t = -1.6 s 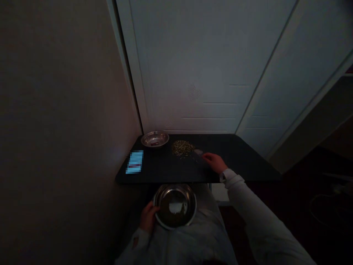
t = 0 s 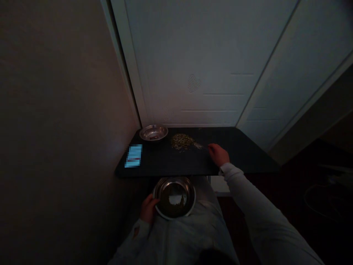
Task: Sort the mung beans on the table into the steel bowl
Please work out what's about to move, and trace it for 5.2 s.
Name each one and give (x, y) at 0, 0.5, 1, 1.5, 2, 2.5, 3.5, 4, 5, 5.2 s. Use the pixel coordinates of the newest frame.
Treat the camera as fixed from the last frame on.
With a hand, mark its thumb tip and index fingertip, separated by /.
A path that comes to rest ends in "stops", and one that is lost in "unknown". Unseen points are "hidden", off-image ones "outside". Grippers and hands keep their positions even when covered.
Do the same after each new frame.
clear plastic scraper card: (202, 148) (204, 149) (201, 150) (200, 149) (201, 153) (200, 152) (198, 153) (194, 156) (190, 157) (185, 164)
right hand: (209, 148)/(208, 146) (210, 150)/(208, 148) (207, 152)/(205, 150) (207, 151)/(206, 149) (208, 156)/(207, 154) (207, 157)/(206, 154) (206, 157)/(204, 154) (201, 159)/(200, 158) (197, 160)/(194, 157) (191, 166)/(188, 164)

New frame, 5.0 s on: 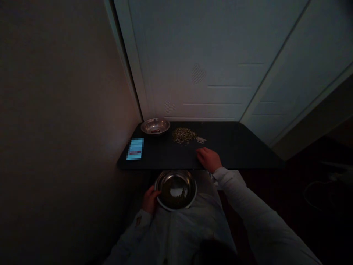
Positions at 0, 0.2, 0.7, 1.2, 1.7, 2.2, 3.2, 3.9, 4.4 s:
clear plastic scraper card: (192, 152) (187, 158) (188, 157) (194, 158) (192, 161) (187, 147) (191, 144) (191, 145) (195, 145)
left hand: (161, 191)/(161, 187) (161, 191)/(161, 187) (160, 190)/(161, 186) (165, 192)/(165, 188) (168, 191)/(168, 189) (166, 191)/(166, 189) stops
right hand: (198, 154)/(196, 152) (193, 161)/(190, 158) (194, 157)/(192, 155) (200, 158)/(197, 156) (198, 161)/(195, 159) (191, 147)/(191, 147) (197, 144)/(196, 144) (197, 145)/(196, 144) (202, 143)/(200, 143)

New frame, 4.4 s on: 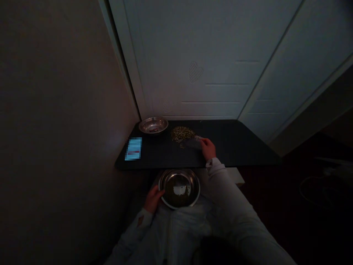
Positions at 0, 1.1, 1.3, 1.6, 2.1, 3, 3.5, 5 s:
right hand: (201, 141)/(199, 141) (195, 144)/(194, 144) (195, 145)/(194, 144) (194, 145)/(193, 145) (195, 145)/(194, 145) (195, 147)/(194, 148) (197, 149)/(197, 150) (201, 147)/(201, 149)

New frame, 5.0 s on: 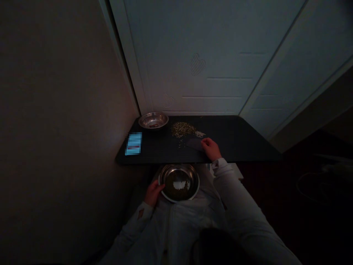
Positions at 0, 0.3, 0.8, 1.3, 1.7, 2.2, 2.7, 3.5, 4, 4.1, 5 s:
clear plastic scraper card: (195, 144) (192, 145) (192, 144) (190, 144) (190, 147) (188, 147) (187, 149) (184, 155) (184, 156) (184, 156) (188, 143)
right hand: (202, 143)/(201, 144) (200, 144)/(199, 145) (199, 143)/(198, 143) (197, 144)/(196, 144) (196, 146)/(195, 146) (195, 146)/(194, 146) (193, 148)/(193, 148) (190, 153)/(190, 153) (190, 154)/(189, 153) (191, 154)/(189, 154) (194, 142)/(193, 143)

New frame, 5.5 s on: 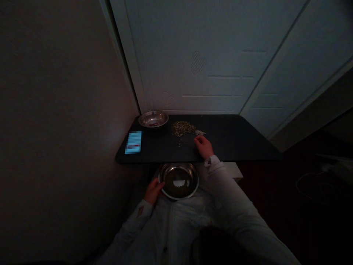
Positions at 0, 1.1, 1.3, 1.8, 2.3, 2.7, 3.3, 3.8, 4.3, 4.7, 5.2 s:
right hand: (195, 140)/(194, 141) (194, 141)/(193, 141) (193, 141)/(192, 142) (193, 142)/(192, 143) (197, 140)/(196, 142) (196, 141)/(195, 142) (193, 139)/(192, 140) (191, 140)/(190, 141) (189, 141)/(188, 141) stops

